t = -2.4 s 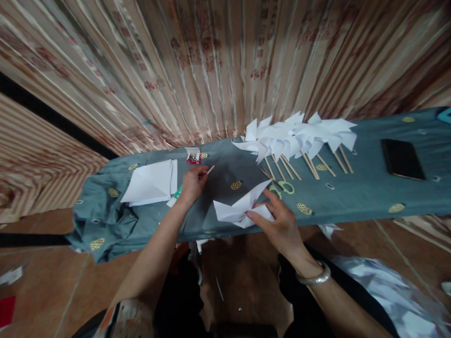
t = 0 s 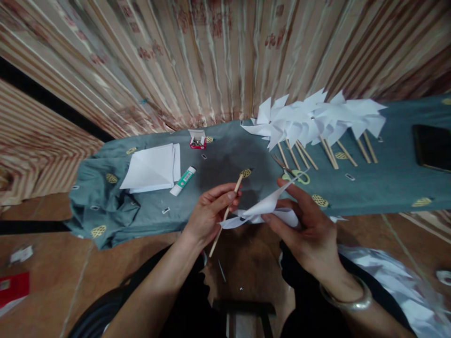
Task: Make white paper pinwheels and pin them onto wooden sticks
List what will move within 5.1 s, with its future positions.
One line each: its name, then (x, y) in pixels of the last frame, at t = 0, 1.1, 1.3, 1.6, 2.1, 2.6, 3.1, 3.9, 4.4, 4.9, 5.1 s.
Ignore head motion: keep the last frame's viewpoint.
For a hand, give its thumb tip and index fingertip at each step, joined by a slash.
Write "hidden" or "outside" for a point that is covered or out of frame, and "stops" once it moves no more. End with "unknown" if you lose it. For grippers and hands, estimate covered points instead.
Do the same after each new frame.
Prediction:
white paper pinwheel: (252, 215) (272, 229) (272, 230) (277, 234) (274, 235) (278, 235) (270, 225) (258, 215) (251, 208) (233, 201) (225, 195)
wooden stick: (226, 215) (226, 215) (228, 213) (229, 217) (231, 216) (232, 216) (231, 218) (230, 219) (230, 214) (218, 228) (216, 236)
left hand: (242, 195)/(239, 189) (247, 206)/(257, 203) (247, 209)/(258, 205) (249, 213)/(258, 209) (250, 214)/(259, 210) (252, 214)/(260, 211) (250, 215)/(262, 211) (251, 213)/(258, 212) (252, 216)/(252, 213) (234, 229)/(231, 227) (224, 233)/(227, 226)
right hand: (265, 214)/(275, 184) (277, 228)/(290, 192) (278, 227)/(290, 192) (279, 235)/(272, 210) (278, 233)/(275, 206) (277, 230)/(276, 202) (279, 222)/(287, 193) (266, 215)/(270, 189) (259, 208)/(260, 186) (238, 203)/(234, 184) (230, 194)/(226, 181)

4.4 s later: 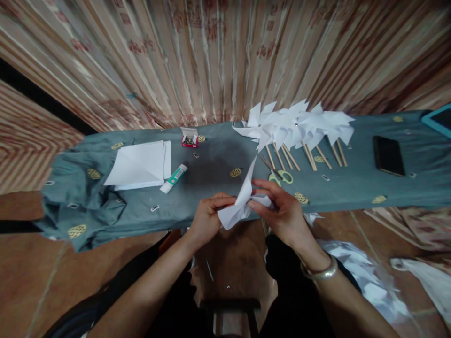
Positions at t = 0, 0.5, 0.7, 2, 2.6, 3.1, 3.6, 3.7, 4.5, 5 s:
white paper pinwheel: (242, 204) (224, 198) (217, 192) (209, 192) (206, 194) (207, 194) (208, 193) (208, 193) (207, 195) (205, 197)
wooden stick: (222, 209) (210, 224) (207, 233) (203, 230) (203, 230) (205, 229) (205, 229) (205, 229) (208, 228) (210, 228)
left hand: (242, 211)/(243, 209) (225, 224)/(222, 223) (216, 228)/(218, 223) (207, 224)/(213, 220) (207, 224)/(213, 219) (210, 221)/(214, 220) (209, 220)/(213, 220) (209, 220)/(213, 220) (214, 219)/(214, 221) (215, 218)/(214, 221)
right hand: (249, 203)/(250, 184) (229, 199)/(226, 182) (222, 192)/(218, 180) (211, 189)/(207, 179) (205, 173)/(206, 171) (210, 191)/(213, 194) (210, 194)/(214, 195) (211, 195)/(215, 195) (206, 195)/(214, 196) (204, 198)/(211, 198)

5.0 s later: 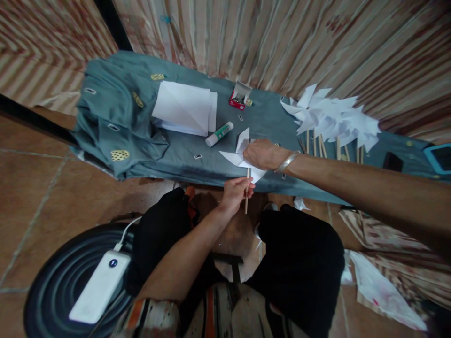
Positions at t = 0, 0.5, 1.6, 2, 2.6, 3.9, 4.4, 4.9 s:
white paper pinwheel: (247, 157) (247, 155) hidden hidden (251, 155) (299, 110) (304, 106) (303, 104)
wooden stick: (248, 185) (248, 183) (248, 184) (248, 183) (248, 184) (286, 150) (286, 148) (286, 144)
left hand: (255, 177)/(255, 180) (255, 178)/(254, 182) (252, 178)/(253, 187) (254, 178)/(254, 183) (257, 177)/(255, 181) (300, 148)/(290, 148) (302, 148)/(290, 146) (296, 154)/(284, 149)

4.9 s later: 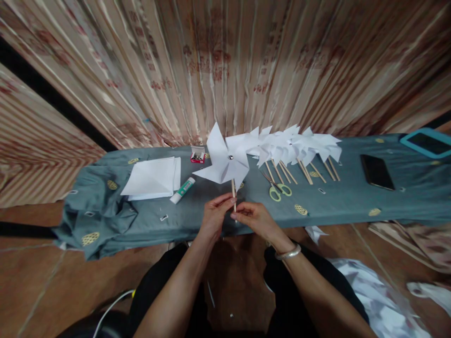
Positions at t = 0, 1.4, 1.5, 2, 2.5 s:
white paper pinwheel: (230, 158) (239, 162) (239, 162) (240, 163) (236, 162)
wooden stick: (233, 191) (240, 195) stops
left hand: (239, 199)/(234, 195) (245, 204)/(240, 199) (246, 204)/(240, 199) (247, 205)/(242, 199) (244, 204)/(239, 199)
right hand: (231, 215)/(232, 215) (255, 182)/(257, 178) (255, 183)/(256, 178) (247, 188)/(248, 184) (267, 174)/(262, 185)

